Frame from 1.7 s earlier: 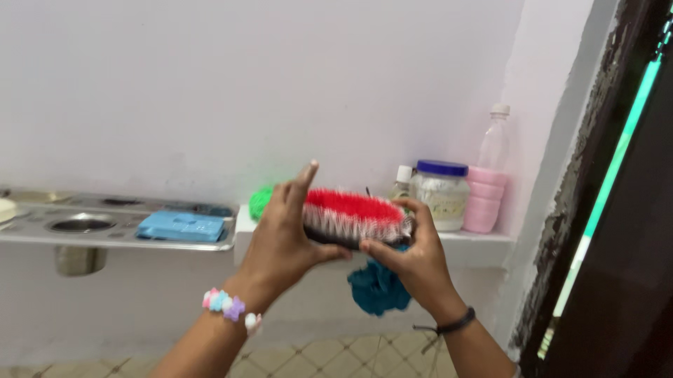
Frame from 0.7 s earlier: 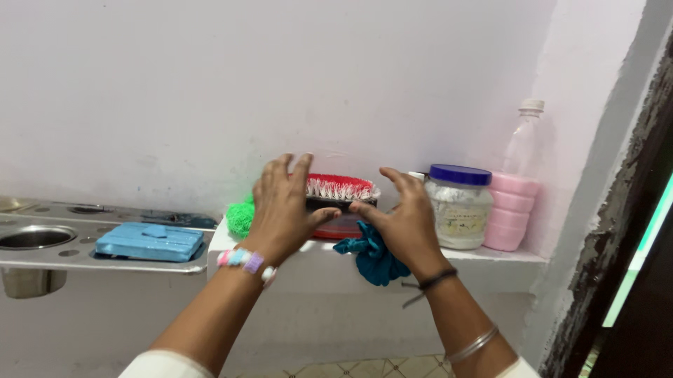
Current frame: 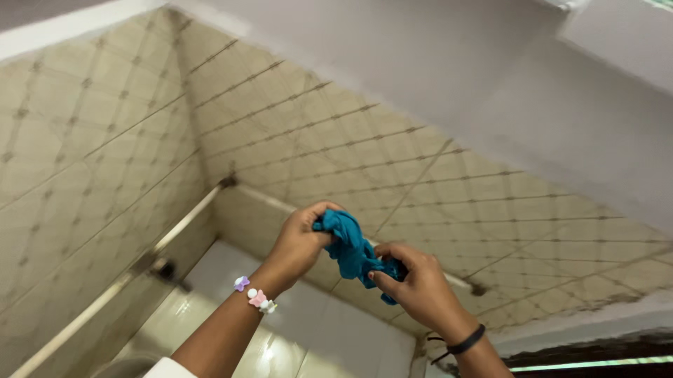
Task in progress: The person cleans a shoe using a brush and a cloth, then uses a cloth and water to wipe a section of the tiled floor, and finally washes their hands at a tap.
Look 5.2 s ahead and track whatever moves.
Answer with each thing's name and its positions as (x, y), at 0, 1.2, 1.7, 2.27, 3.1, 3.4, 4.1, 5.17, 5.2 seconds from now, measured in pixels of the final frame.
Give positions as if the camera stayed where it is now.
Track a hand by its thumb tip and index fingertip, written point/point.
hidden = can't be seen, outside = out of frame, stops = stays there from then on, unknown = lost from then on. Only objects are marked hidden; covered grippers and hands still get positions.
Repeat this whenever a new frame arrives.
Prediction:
teal cloth: (355, 252) (303, 351) (310, 326) (299, 315) stops
small green-labelled tub: hidden (170, 364) (170, 364) (170, 364) (169, 361) (172, 363) (170, 365) (291, 354) (290, 353)
left hand: (340, 238)/(350, 224) (285, 325)/(282, 319) (269, 314)/(273, 310) (189, 359)/(184, 349) (163, 364)/(159, 357) (186, 358)/(185, 352) (154, 368)/(148, 358) (280, 344)/(282, 346) (280, 344)/(283, 346)
right hand: (373, 276)/(375, 255) (314, 377)/(313, 362) (317, 334)/(322, 329) (232, 371)/(233, 369) (183, 372)/(176, 368) (199, 353)/(197, 353) (238, 361)/(236, 357) (298, 336)/(296, 334) (299, 335)/(295, 333)

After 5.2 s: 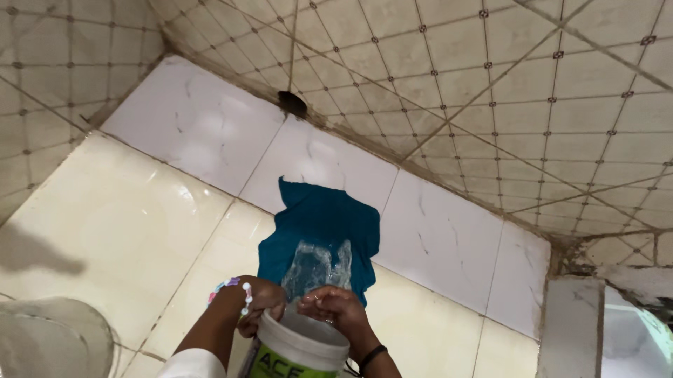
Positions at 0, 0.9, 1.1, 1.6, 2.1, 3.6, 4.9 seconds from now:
teal cloth: (320, 237) (320, 237) (318, 237) (313, 239) (303, 259) (297, 240) (304, 195)
small green-labelled tub: (298, 350) (348, 311) (422, 308) (439, 291) stops
left hand: (273, 319)/(282, 316) (316, 287)/(331, 262) (297, 278)/(307, 253) (301, 270)/(294, 240) (287, 268)/(279, 236) (273, 258)/(270, 238) (244, 223)/(270, 218)
right hand: (318, 301)/(309, 296) (333, 298)/(350, 294) (406, 331)/(414, 315) (312, 223)/(339, 205) (290, 263)/(288, 250) (315, 219)/(328, 195) (356, 250)/(346, 235)

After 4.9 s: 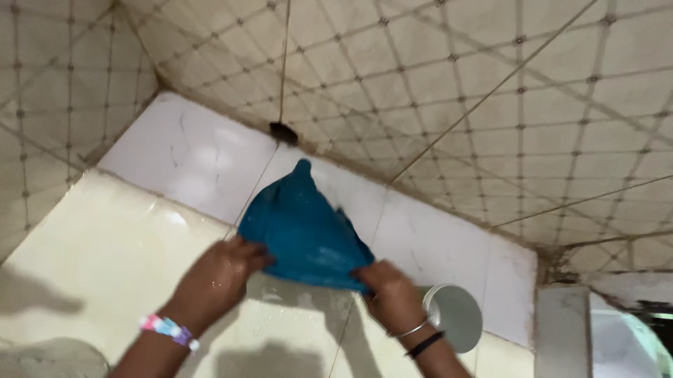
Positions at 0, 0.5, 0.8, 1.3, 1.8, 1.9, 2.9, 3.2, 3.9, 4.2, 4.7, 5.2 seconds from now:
teal cloth: (303, 236) (300, 281) (288, 297) (297, 293) (291, 298) (292, 305) (349, 320) (352, 304) (459, 261) (427, 261) (392, 260) (452, 359)
left hand: (239, 270)/(267, 262) (298, 308)/(282, 281) (294, 318)/(285, 300) (297, 322)/(278, 296) (293, 320)/(275, 295) (291, 323)/(276, 294) (334, 342)/(343, 312) (350, 350)/(351, 308) (445, 267)/(567, 207) (394, 249)/(399, 232) (392, 284)/(389, 271) (422, 318)/(440, 253)
right hand: (363, 292)/(351, 275) (319, 236)/(357, 216) (297, 298)/(293, 290) (314, 237)/(311, 224) (295, 248)/(302, 229) (287, 296)/(287, 277) (337, 349)/(353, 326) (362, 329)/(368, 270) (449, 326)/(447, 310) (386, 284)/(401, 266) (405, 264)/(410, 250) outside/(481, 306)

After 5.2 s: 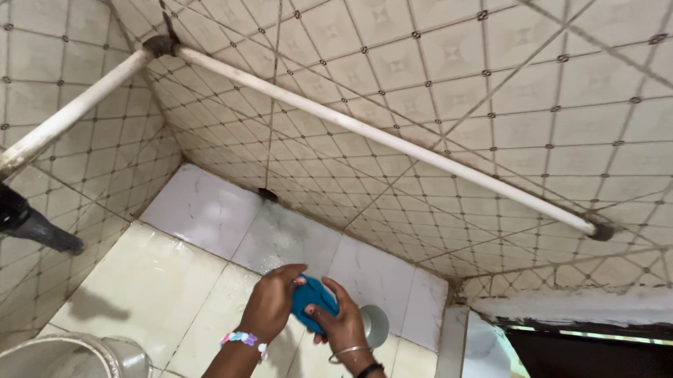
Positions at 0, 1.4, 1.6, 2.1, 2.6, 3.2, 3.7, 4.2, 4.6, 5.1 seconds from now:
teal cloth: (312, 303) (266, 315) (280, 344) (289, 328) (286, 291) (279, 300) stops
large white bucket: (71, 359) (71, 359) (71, 359) (71, 359) (71, 359) (71, 359) (79, 364) (161, 329) (160, 334) (140, 336)
left hand: (293, 284)/(303, 267) (271, 347)/(279, 329) (284, 348)/(292, 337) (230, 311)/(244, 297) (205, 331)/(218, 309) outside outside (221, 324)/(184, 317) (237, 314)/(197, 307) (170, 325)/(120, 327)
right hand: (308, 309)/(321, 286) outside/(306, 326) outside/(275, 357) (339, 349)/(331, 321) (298, 372)/(302, 341) outside outside (201, 373)/(205, 356) (220, 367)/(225, 351) outside/(180, 357)

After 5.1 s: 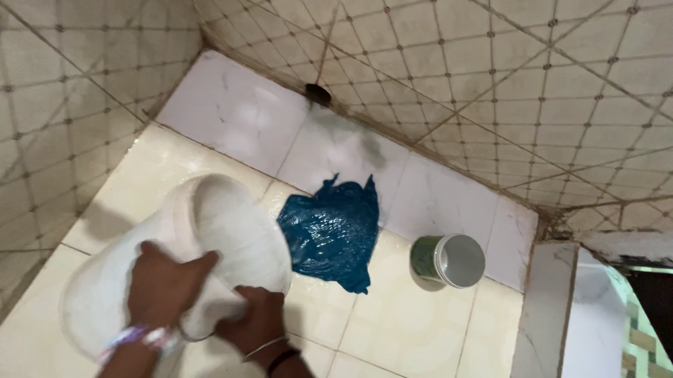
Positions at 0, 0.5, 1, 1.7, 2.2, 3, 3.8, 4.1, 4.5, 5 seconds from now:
teal cloth: (332, 233) (332, 233) (331, 230) (314, 228) (315, 235) (357, 225) (347, 219) (374, 236) (358, 236) (338, 235)
large white bucket: (181, 268) (104, 302) (130, 251) stops
left hand: (217, 257)/(152, 256) (178, 343)/(168, 331) (326, 239)/(322, 215) (316, 237)/(310, 217) (313, 244)/(301, 223) (358, 220)/(365, 208) (343, 221)/(334, 196) (355, 236)/(405, 228) (343, 231)/(342, 226) (341, 247)/(334, 250)
right hand: (217, 328)/(232, 296) (190, 354)/(192, 342) (342, 223)/(363, 206) (301, 233)/(306, 209) (321, 218)/(319, 199) (341, 252)/(366, 216) (338, 231)/(348, 211) (364, 269)/(364, 268) (347, 245)/(348, 233) (349, 242)/(352, 234)

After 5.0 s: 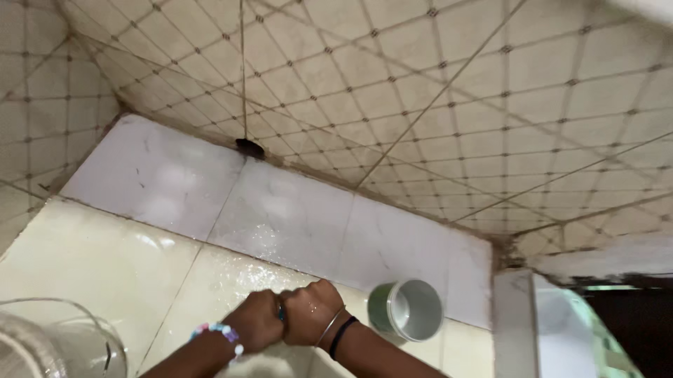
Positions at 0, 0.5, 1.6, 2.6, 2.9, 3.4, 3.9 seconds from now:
teal cloth: (282, 313) outside hidden hidden hidden hidden hidden
left hand: (280, 331)/(275, 334) outside/(272, 374) unknown
right hand: (288, 324)/(291, 314) outside unknown

